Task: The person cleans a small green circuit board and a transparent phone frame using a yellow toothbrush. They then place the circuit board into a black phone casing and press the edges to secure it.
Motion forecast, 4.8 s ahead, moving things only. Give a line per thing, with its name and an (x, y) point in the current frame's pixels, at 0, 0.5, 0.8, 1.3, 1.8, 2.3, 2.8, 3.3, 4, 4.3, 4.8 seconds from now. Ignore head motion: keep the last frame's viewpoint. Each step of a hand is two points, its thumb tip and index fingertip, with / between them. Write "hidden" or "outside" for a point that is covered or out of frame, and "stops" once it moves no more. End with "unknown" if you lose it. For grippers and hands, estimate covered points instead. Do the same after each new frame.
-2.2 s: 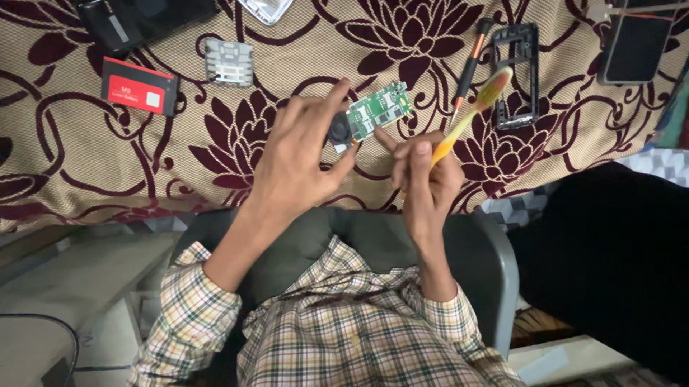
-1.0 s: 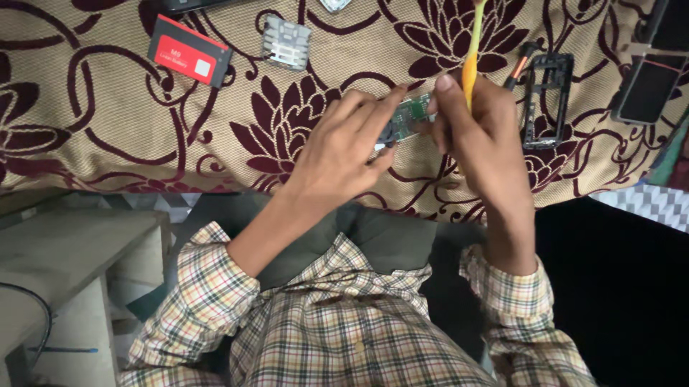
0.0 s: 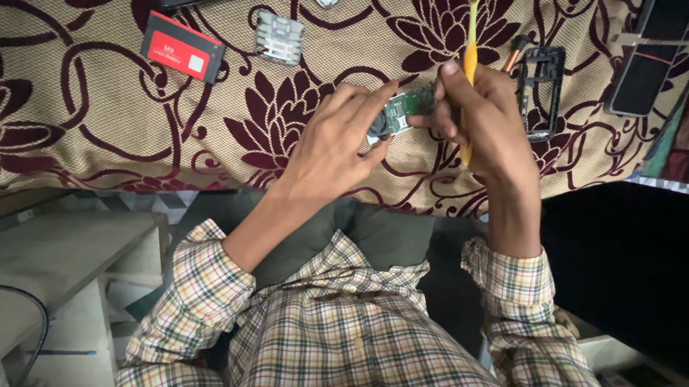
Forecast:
yellow toothbrush: (470, 62) (475, 64) (479, 63) (484, 68) (474, 68) (494, 95) (463, 114) (419, 160) (442, 127) (437, 138) (409, 164)
left hand: (384, 139)/(390, 80) (387, 138)/(392, 83) (387, 137)/(392, 83) (386, 140)/(391, 87) (386, 141)/(392, 90) (387, 142)/(393, 88) (389, 141)/(392, 89) (390, 142)/(392, 94) (388, 142)/(392, 91) stops
right hand: (453, 64)/(439, 96) (456, 68)/(441, 105) (461, 66)/(445, 104) (469, 72)/(451, 102) (458, 71)/(442, 107) (467, 98)/(446, 122) (436, 127)/(424, 129) (421, 165)/(417, 136) (419, 131)/(408, 123) (415, 140)/(405, 127) (408, 172)/(408, 138)

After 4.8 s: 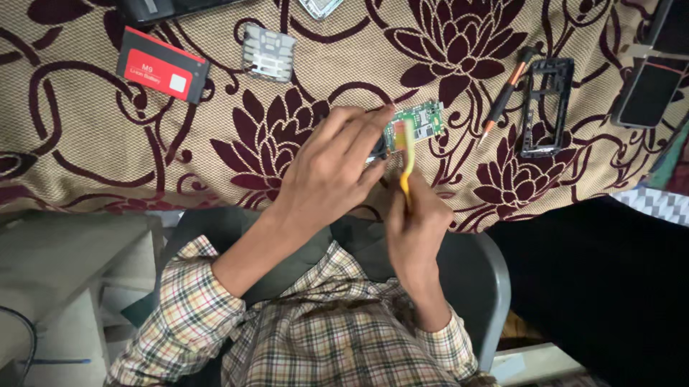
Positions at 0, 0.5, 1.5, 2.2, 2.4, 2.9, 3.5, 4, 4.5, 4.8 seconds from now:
yellow toothbrush: (406, 181) (399, 182) (439, 186) (466, 183) (465, 179) (424, 186) (540, 146) (505, 148) (505, 166) (508, 165)
left hand: (385, 160)/(385, 105) (382, 162)/(383, 110) (380, 165)/(380, 102) (380, 160)/(377, 101) (385, 162)/(387, 102) (383, 165)/(383, 106) (386, 161)/(387, 106) (388, 154)/(385, 117) stops
right hand: (404, 189)/(406, 154) (398, 187)/(393, 169) (426, 180)/(441, 150) (465, 201)/(475, 177) (464, 201)/(474, 179) (425, 208)/(431, 186) (489, 150)/(483, 139) (450, 132)/(461, 127) (459, 145)/(465, 146) (463, 144)/(468, 144)

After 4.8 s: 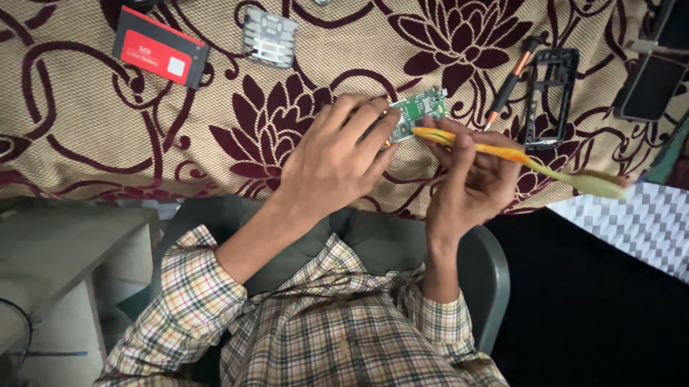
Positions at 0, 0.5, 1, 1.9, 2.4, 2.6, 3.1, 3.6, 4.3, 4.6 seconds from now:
yellow toothbrush: (515, 156) (518, 158) (487, 170) (436, 182) (432, 178) (436, 167) (541, 67) (515, 177) (461, 211) (456, 239)
black and orange screwdriver: (508, 86) (508, 86) (508, 86) (508, 86) (508, 86) (508, 86) (506, 69) (459, 157) (439, 174) (436, 180)
right hand: (469, 135)/(474, 135) (472, 134)/(477, 131) (447, 141)/(455, 140) (452, 197)/(447, 173) (445, 199)/(442, 171) (445, 183)/(446, 156) (490, 77)/(505, 78) (446, 147)/(451, 147) (428, 163)/(455, 173) (430, 160)/(440, 151)

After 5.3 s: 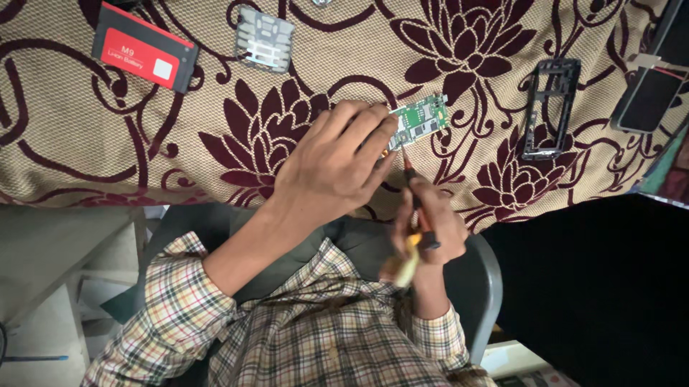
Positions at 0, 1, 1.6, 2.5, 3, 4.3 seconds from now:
yellow toothbrush: (411, 252) (471, 228) (436, 146) outside outside (543, 159)
black and orange screwdriver: (416, 196) (438, 181) (458, 132) outside hidden (536, 88)
left hand: (394, 153)/(390, 118) (392, 152)/(388, 115) (389, 153)/(388, 117) (386, 157)/(385, 124) (383, 154)/(384, 118) (387, 158)/(394, 99)
right hand: (412, 179)/(422, 176) (434, 177)/(460, 171) (423, 138)/(440, 133) outside outside (557, 168)/(556, 158)

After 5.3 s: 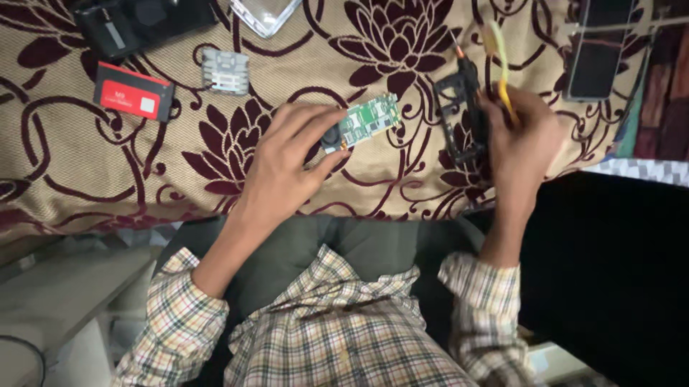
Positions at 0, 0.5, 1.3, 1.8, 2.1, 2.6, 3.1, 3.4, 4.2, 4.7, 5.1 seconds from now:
yellow toothbrush: (504, 91) (489, 39) (382, 158) (386, 156) (400, 159) (380, 181) (412, 172) (415, 168) (412, 148) (415, 156) (392, 184)
black and orange screwdriver: (469, 77) (454, 32) (435, 35) stops
black plastic phone frame: (462, 116) (491, 114) stops
left hand: (343, 160)/(339, 115) (341, 168)/(334, 100) (337, 163)/(331, 117) (331, 163)/(326, 125) (330, 160)/(326, 125) (333, 160)/(329, 125) (329, 165)/(327, 128) stops
right hand: (488, 99)/(494, 85) (453, 57)/(479, 39) (399, 175)/(389, 151) (397, 167)/(391, 148) (409, 173)/(404, 153) (391, 196)/(388, 177) (414, 188)/(415, 172) (416, 188)/(420, 171) (419, 168)/(420, 150) (417, 172)/(417, 154) (398, 197)/(398, 181)

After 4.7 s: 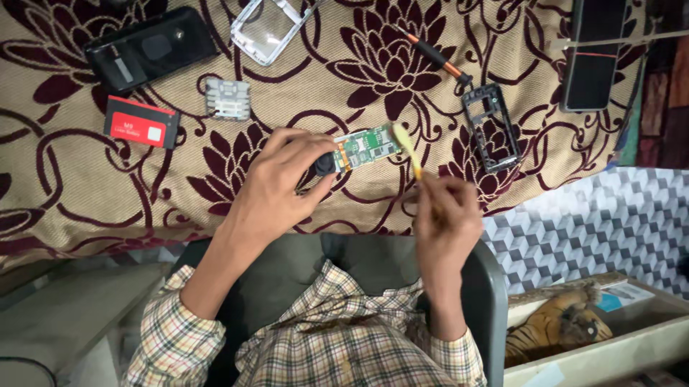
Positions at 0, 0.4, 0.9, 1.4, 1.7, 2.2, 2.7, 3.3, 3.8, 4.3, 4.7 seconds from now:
yellow toothbrush: (418, 172) (396, 199) (389, 207) (352, 201) (383, 210) (377, 206) (379, 204) (354, 208) (414, 198) (397, 140) (395, 150)
small green circuit board: (361, 148) (362, 150) (360, 151) (370, 149) (378, 149) (370, 148) (373, 150) (370, 149) (364, 151) stops
left hand: (332, 178)/(332, 146) (333, 181)/(334, 148) (332, 166)/(326, 130) (362, 159)/(357, 122) (350, 153)/(346, 114) (351, 168)/(354, 135) (343, 162)/(344, 149) (341, 157)/(341, 143) (345, 186)/(348, 133) (343, 181)/(350, 119) (338, 175)/(348, 113)
right hand: (421, 187)/(420, 170) (402, 212)/(401, 197) (394, 231)/(395, 209) (365, 236)/(359, 204) (394, 237)/(391, 216) (386, 231)/(384, 206) (386, 226)/(385, 204) (364, 240)/(361, 213) (398, 208)/(415, 190) (384, 172)/(396, 134) (391, 161)/(393, 140)

